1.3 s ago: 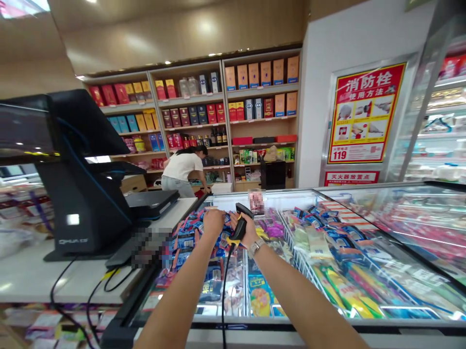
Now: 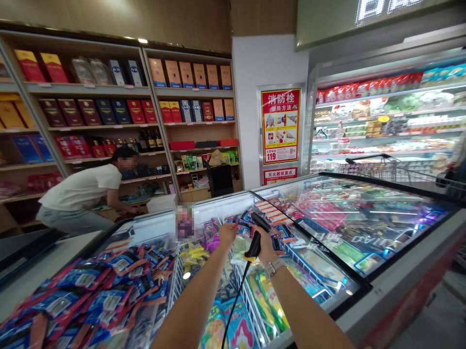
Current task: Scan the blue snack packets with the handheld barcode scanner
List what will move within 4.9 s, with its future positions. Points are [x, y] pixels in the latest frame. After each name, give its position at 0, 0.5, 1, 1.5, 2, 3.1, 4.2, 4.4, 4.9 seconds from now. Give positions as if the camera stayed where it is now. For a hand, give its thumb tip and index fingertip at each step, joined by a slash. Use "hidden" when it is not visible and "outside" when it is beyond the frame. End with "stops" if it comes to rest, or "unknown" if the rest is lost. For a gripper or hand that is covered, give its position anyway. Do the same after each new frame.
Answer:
black handheld barcode scanner: [258, 233] [220, 253] [220, 255] [218, 256] [220, 259] [203, 266] [116, 273] [211, 241] [251, 232]
right hand: [254, 225]/[254, 229] [216, 243]/[218, 248] [216, 248]/[217, 249] [214, 265]/[221, 276] [218, 270]/[224, 285] [194, 264]/[194, 266] [109, 266]/[111, 268] [207, 233]/[204, 236] [250, 221]/[246, 224]

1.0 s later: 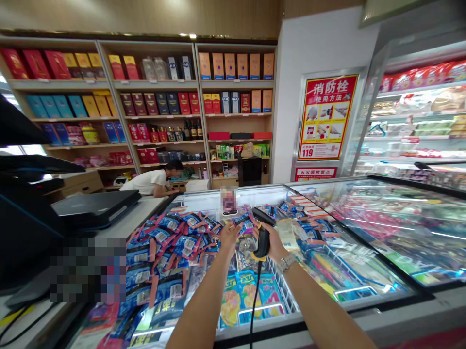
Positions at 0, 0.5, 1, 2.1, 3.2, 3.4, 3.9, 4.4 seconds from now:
black handheld barcode scanner: [264, 229] [264, 228] [265, 231] [257, 230] [197, 220] [259, 214] [288, 218] [287, 217]
right hand: [260, 222]/[260, 223] [260, 234]/[267, 243] [263, 239]/[270, 250] [250, 227]/[249, 229] [193, 215]/[193, 216] [256, 207]/[253, 210] [289, 208]/[284, 210] [286, 207]/[285, 211]

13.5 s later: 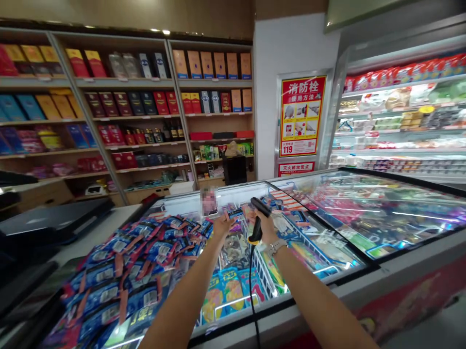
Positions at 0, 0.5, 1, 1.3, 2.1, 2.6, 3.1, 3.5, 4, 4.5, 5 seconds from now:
black handheld barcode scanner: [258, 217] [246, 227] [249, 225] [211, 221] [153, 239] [218, 218] [308, 216] [312, 216] [293, 213] [245, 224] [246, 228]
blue snack packet: [235, 215] [224, 221] [223, 216] [193, 212] hidden hidden hidden hidden hidden hidden hidden
blue snack packet: hidden hidden hidden hidden hidden hidden hidden [296, 212] [276, 202] [223, 222] [223, 221]
left hand: [240, 216]/[233, 220] [225, 218]/[217, 229] [223, 218]/[218, 228] [191, 214]/[193, 221] [136, 239]/[138, 229] [189, 217]/[191, 209] [282, 212]/[286, 207] [296, 209]/[297, 209] [276, 206]/[272, 206] [222, 221]/[221, 227] [222, 222]/[220, 227]
right hand: [252, 210]/[254, 213] [240, 231]/[247, 242] [241, 225]/[243, 227] [206, 213]/[206, 212] [147, 230]/[148, 230] [214, 211]/[214, 212] [308, 207]/[306, 210] [314, 208]/[310, 210] [293, 204]/[292, 207] [237, 226]/[241, 229] [240, 233]/[246, 239]

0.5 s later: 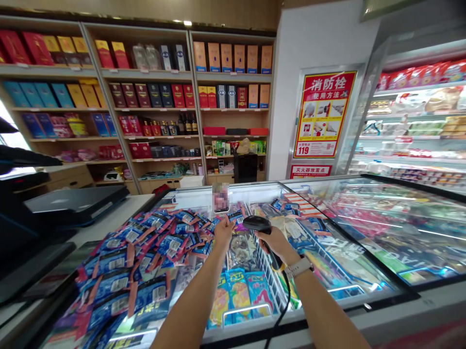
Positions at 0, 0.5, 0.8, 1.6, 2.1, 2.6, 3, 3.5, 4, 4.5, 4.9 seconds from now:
black handheld barcode scanner: [261, 230] [264, 228] [224, 219] [164, 231] [231, 216] [330, 224] [334, 225] [313, 219] [260, 226] [260, 230] [244, 224]
blue snack packet: [236, 220] [235, 215] [205, 208] hidden hidden hidden hidden hidden hidden hidden hidden
blue snack packet: hidden hidden hidden hidden hidden hidden [314, 219] [293, 205] [234, 221] [234, 220] [221, 218]
left hand: [237, 217]/[228, 228] [235, 217]/[229, 227] [203, 210]/[205, 216] [148, 229]/[150, 219] [201, 213]/[203, 204] [299, 217]/[303, 212] [314, 215]/[314, 215] [292, 209]/[288, 209] [234, 220]/[232, 226] [234, 220]/[230, 226] [216, 219]/[218, 219]
right hand: [253, 233]/[262, 245] [255, 226]/[257, 229] [220, 210]/[219, 209] [159, 221]/[160, 222] [228, 209]/[228, 209] [330, 215]/[328, 218] [336, 217]/[331, 218] [313, 209]/[311, 213] [251, 227]/[254, 231] [254, 235]/[260, 242] [239, 216]/[239, 218]

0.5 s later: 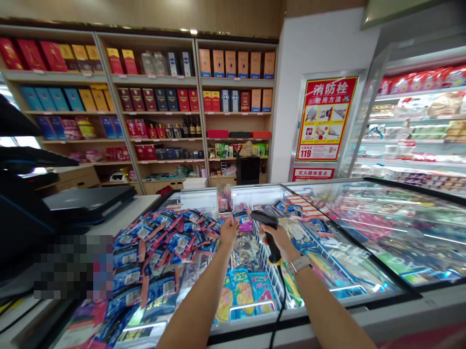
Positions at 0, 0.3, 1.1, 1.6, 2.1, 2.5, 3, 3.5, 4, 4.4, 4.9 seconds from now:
black handheld barcode scanner: [268, 228] [230, 218] [173, 229] [236, 216] [332, 226] [337, 227] [316, 220] [264, 226] [264, 230] [249, 224] [181, 255]
blue snack packet: [240, 215] [211, 208] hidden hidden hidden hidden hidden hidden hidden hidden hidden
blue snack packet: hidden hidden hidden hidden hidden [316, 220] [296, 206] [239, 221] [238, 220] [226, 219] [156, 240]
left hand: [240, 217]/[234, 227] [210, 209]/[211, 216] [157, 227]/[159, 218] [208, 213]/[209, 204] [302, 218]/[306, 214] [317, 217]/[317, 217] [295, 211]/[291, 211] [238, 220]/[236, 226] [238, 221]/[235, 226] [221, 219]/[223, 219] [153, 251]/[161, 242]
right hand: [259, 226]/[261, 229] [226, 210]/[226, 209] [168, 220]/[168, 220] [233, 209]/[233, 210] [333, 216]/[331, 219] [339, 218]/[334, 220] [316, 211]/[314, 215] [255, 227]/[259, 231] [258, 235]/[264, 242] [245, 216]/[244, 218] [178, 244]/[176, 249]

